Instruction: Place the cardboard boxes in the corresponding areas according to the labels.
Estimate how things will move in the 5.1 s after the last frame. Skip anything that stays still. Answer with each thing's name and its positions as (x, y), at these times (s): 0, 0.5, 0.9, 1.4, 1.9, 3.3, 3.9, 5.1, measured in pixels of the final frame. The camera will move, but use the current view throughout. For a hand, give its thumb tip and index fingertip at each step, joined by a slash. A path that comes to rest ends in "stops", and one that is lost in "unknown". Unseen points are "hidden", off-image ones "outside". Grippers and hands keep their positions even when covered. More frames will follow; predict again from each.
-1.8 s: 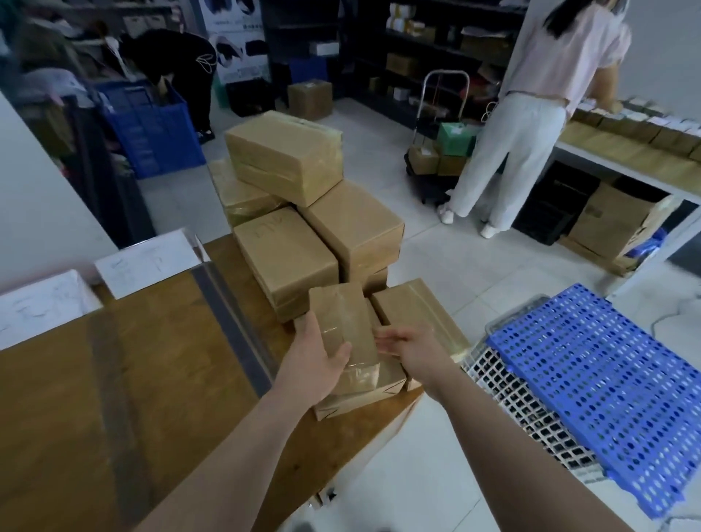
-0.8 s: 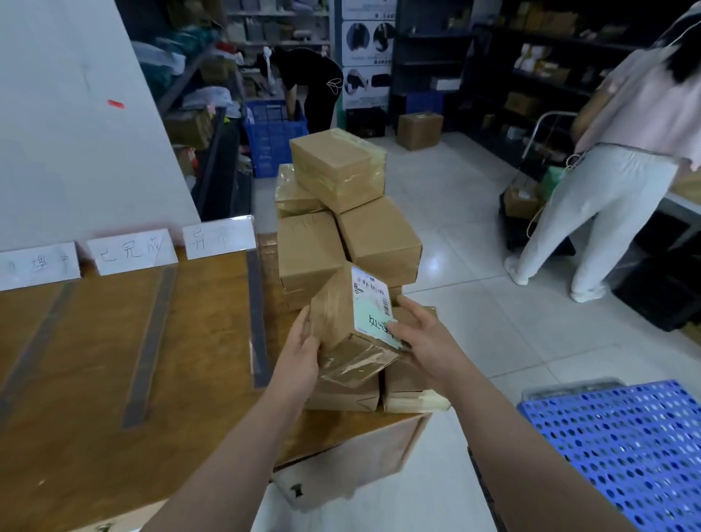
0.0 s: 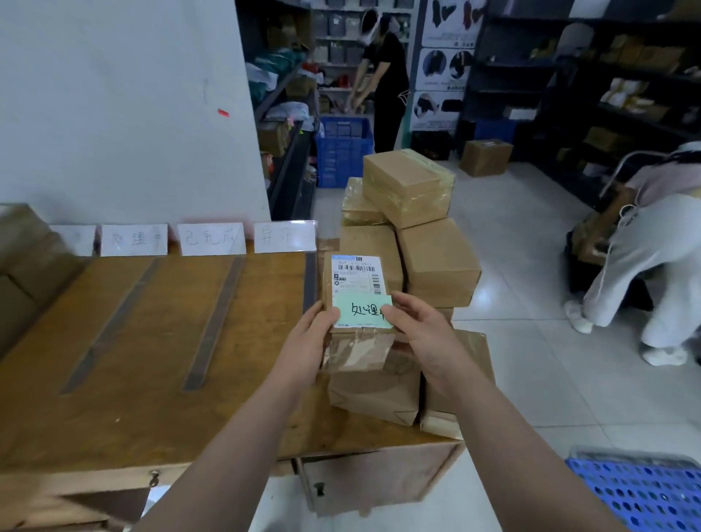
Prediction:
small narrow cardboard box with green note: (358, 310) (214, 292) (74, 286) (57, 256) (96, 250) (118, 259) stops
left hand: (337, 307)/(330, 302) (138, 289)/(186, 292) outside outside (40, 238)/(50, 237) (53, 225)/(63, 216) (120, 261)/(144, 243) (442, 369)/(441, 341)
right hand: (383, 308)/(384, 293) (210, 289)/(221, 267) (28, 277)/(50, 259) (21, 244)/(39, 234) (71, 241)/(81, 240) (82, 228)/(97, 225) (160, 283)/(188, 267) (491, 400)/(509, 397)

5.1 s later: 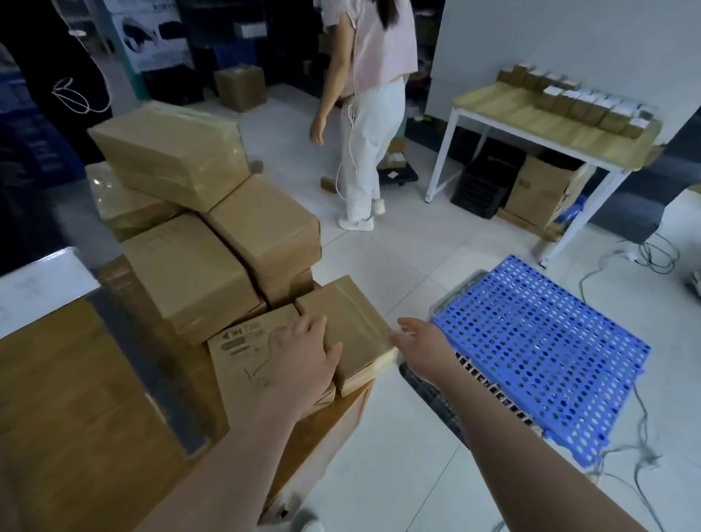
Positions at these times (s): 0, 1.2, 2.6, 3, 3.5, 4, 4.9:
flat cardboard box with green note: (348, 329) (359, 333) (360, 319) (295, 350) outside outside outside
left hand: (339, 338)/(323, 310) (380, 327)/(338, 309) (387, 329)/(346, 308) (303, 398)/(274, 355) outside unknown
right hand: (390, 335)/(397, 320) (402, 333)/(389, 318) (387, 284)/(379, 267) (336, 305)/(320, 308) outside outside outside

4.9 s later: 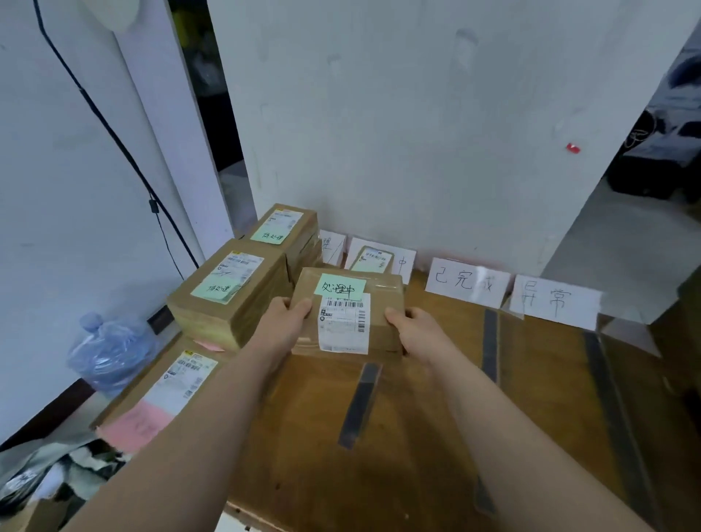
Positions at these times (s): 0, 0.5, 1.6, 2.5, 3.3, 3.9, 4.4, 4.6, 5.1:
flat cardboard box with green note: (347, 313) (353, 325) (356, 335) (353, 329) (355, 316) stops
left hand: (308, 296)/(296, 301) (306, 304)/(308, 300) (313, 317)/(303, 304) (315, 324)/(303, 301) (413, 308)/(412, 283) outside outside outside outside
right hand: (389, 305)/(392, 312) (368, 321)/(374, 328) (366, 333)/(380, 334) (354, 334)/(372, 318) (461, 349)/(490, 331) outside outside outside outside

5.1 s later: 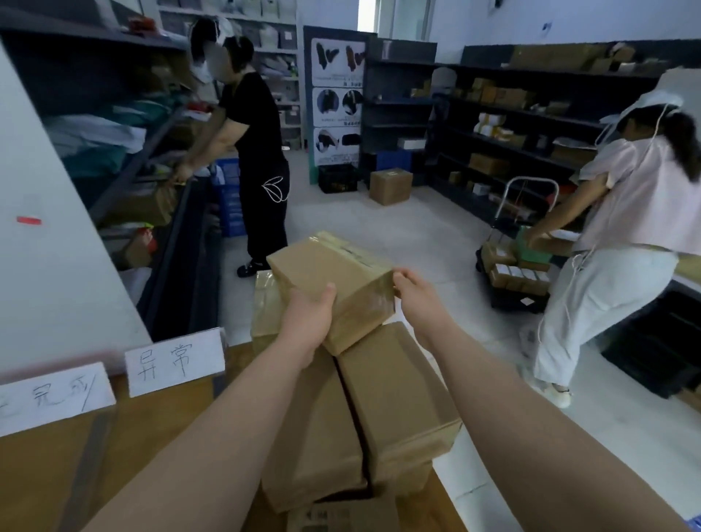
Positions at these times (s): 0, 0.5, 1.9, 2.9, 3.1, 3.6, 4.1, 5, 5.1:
large taped cardboard box with green note: (332, 289) (319, 315) outside outside outside outside outside outside outside
left hand: (330, 280)/(314, 285) (318, 329)/(276, 321) unknown
right hand: (397, 276)/(381, 275) (375, 319)/(366, 295) outside unknown

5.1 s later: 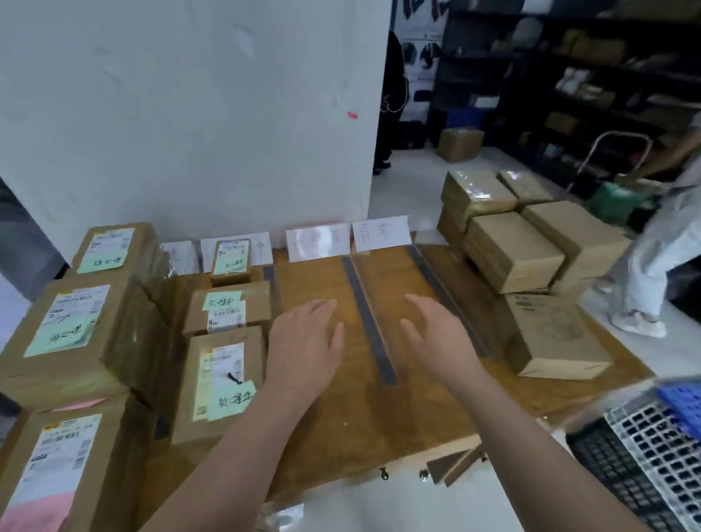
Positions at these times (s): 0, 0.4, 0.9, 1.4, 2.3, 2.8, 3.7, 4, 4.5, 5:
headphone-print cardboard box with yellow note: (555, 335) (555, 335) (555, 335) (547, 331) (604, 326) (612, 361) (582, 356) (587, 360) (585, 356) (612, 339)
left hand: (341, 316)/(334, 290) (531, 313)/(515, 287) (591, 341)/(571, 319) (564, 340)/(526, 318) (590, 319)/(576, 312) (600, 346)/(598, 355) (591, 380)/(563, 368) (577, 368)/(535, 354) (587, 370)/(569, 372) (629, 366)/(593, 334)
right hand: (402, 317)/(406, 290) (580, 323)/(576, 300) (641, 332)/(627, 317) (604, 332)/(590, 332) (664, 313)/(648, 313) (660, 342)/(647, 355) (637, 345)/(624, 329) (637, 363)/(631, 358) (617, 349)/(607, 323) (650, 349)/(647, 338)

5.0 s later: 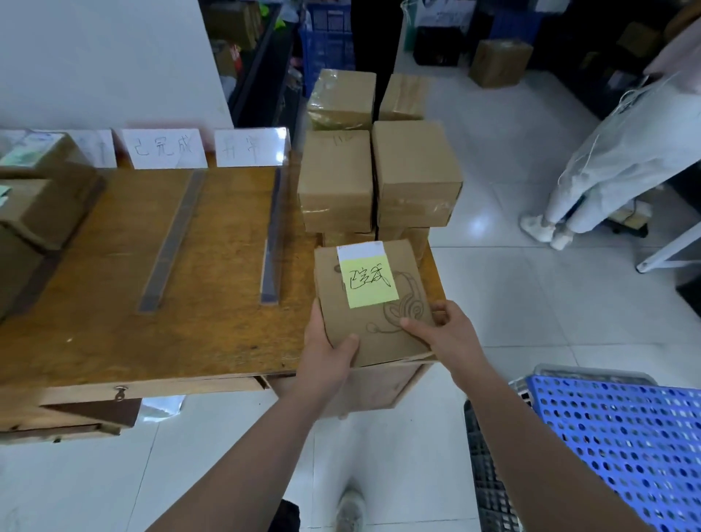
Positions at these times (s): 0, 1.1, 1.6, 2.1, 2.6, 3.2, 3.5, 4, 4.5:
headphone-print cardboard box with yellow note: (372, 302) (53, 167) (102, 172) (132, 177) stops
left hand: (352, 335)/(329, 290) outside (49, 177)/(50, 170) (88, 180)/(87, 172) (97, 184)/(87, 176) (65, 127)/(68, 106) (119, 106)/(127, 84) (298, 151)/(296, 145) (305, 174)/(299, 172)
right hand: (400, 321)/(422, 308) (61, 169)/(103, 157) (114, 164)/(138, 169) (145, 179)/(162, 174) (144, 181)/(164, 176) (111, 125)/(136, 105) (173, 110)/(199, 91) (342, 149)/(368, 149) (337, 160)/(349, 159)

